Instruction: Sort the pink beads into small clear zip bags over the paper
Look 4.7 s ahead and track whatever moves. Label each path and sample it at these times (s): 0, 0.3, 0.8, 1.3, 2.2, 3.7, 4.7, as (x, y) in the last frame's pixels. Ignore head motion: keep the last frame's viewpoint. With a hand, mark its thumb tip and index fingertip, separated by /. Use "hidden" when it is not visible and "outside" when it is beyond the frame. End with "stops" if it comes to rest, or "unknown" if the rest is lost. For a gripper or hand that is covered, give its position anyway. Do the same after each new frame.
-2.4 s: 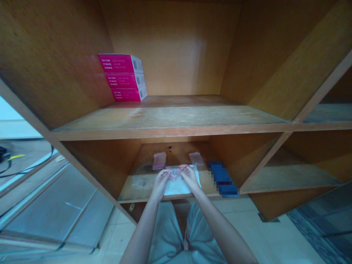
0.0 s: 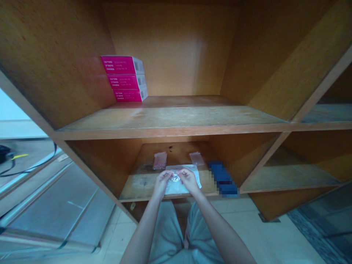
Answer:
small clear zip bag: (175, 178) (174, 177) (175, 174) (171, 170) (194, 155) (196, 157) (196, 157)
left hand: (172, 173)/(173, 173) (170, 172)/(173, 173) (172, 174)/(173, 173) (170, 171)/(170, 169) (169, 171)/(171, 170) (164, 164)/(163, 157) (149, 159)/(148, 157)
right hand: (178, 173)/(178, 176) (179, 173)/(177, 176) (183, 168)/(178, 172) (180, 171)/(176, 171) (196, 155)/(197, 153) (186, 168)/(184, 161) (186, 169)/(183, 162)

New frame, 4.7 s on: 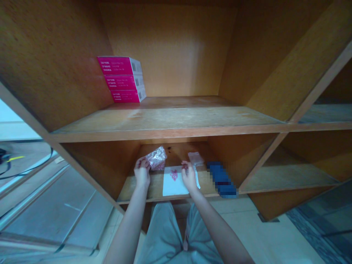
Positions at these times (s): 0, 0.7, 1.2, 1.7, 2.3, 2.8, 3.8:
clear zip bag for pink beads: (156, 158) (160, 171) (159, 173) (159, 176) stops
left hand: (147, 160)/(146, 158) (153, 171)/(152, 170) (159, 176)/(158, 176) (160, 174)/(161, 174) (159, 174)/(160, 173) (159, 175)/(158, 175) (156, 173)/(156, 174)
right hand: (185, 170)/(182, 163) (171, 172)/(169, 170) (165, 172)/(163, 172) (163, 174)/(159, 175) (162, 172)/(159, 174) (156, 172)/(159, 171) (162, 171)/(158, 174)

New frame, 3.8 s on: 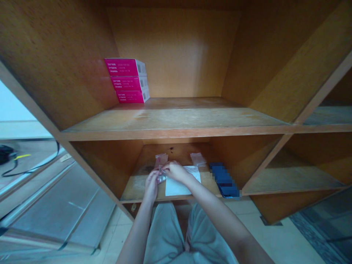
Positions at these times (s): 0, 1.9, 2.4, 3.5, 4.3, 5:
clear zip bag for pink beads: (162, 175) (165, 172) (165, 171) (165, 173) (166, 174) (169, 173)
left hand: (159, 173)/(159, 174) (168, 178)/(167, 176) (170, 178)/(169, 176) (167, 176)/(165, 165) (166, 178)/(164, 167) (173, 176)/(171, 167)

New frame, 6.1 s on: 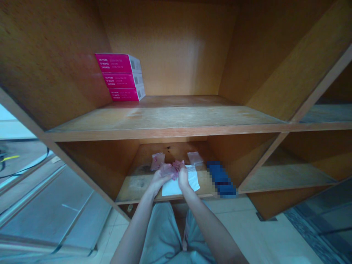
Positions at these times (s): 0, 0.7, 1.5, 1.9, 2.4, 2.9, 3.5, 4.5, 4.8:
clear zip bag for pink beads: (166, 172) (163, 172) (163, 172) (163, 172) (163, 173) (163, 171) (165, 170) (169, 181) (170, 176)
left hand: (173, 176)/(171, 166) (168, 175)/(165, 166) (167, 174)/(165, 167) (166, 174)/(164, 167) (165, 174)/(163, 166) (165, 176)/(162, 168) (165, 174)/(163, 168) (167, 175)/(167, 173) (166, 173)/(164, 172)
right hand: (183, 162)/(175, 162) (182, 161)/(174, 162) (182, 161)/(174, 162) (180, 157)/(172, 161) (172, 166)/(172, 169) (170, 171)/(172, 169) (177, 167)/(175, 163) (173, 173)/(171, 167) (178, 172)/(178, 173)

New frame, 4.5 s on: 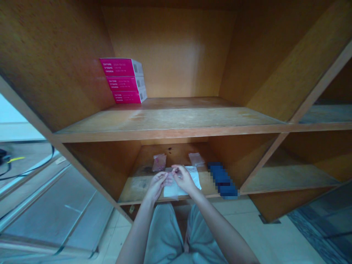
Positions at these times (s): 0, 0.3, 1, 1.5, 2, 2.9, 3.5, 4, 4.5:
right hand: (175, 174)/(172, 168) (180, 173)/(180, 174) (181, 172)/(179, 173) (181, 172)/(179, 174) (181, 173)/(178, 175) (176, 178)/(174, 179) stops

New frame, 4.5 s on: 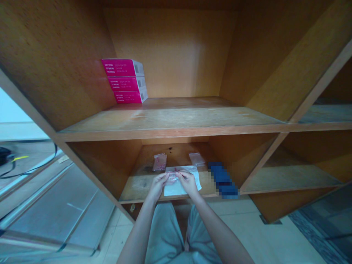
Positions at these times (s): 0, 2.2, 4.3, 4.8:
clear zip bag for pink beads: (172, 178) hidden (196, 158) (196, 158)
clear zip bag for pink beads: (160, 162) (160, 162) (152, 155) (162, 170)
left hand: (170, 175)/(172, 175) (167, 174)/(170, 172) (147, 158)/(147, 158) (155, 172)/(154, 171)

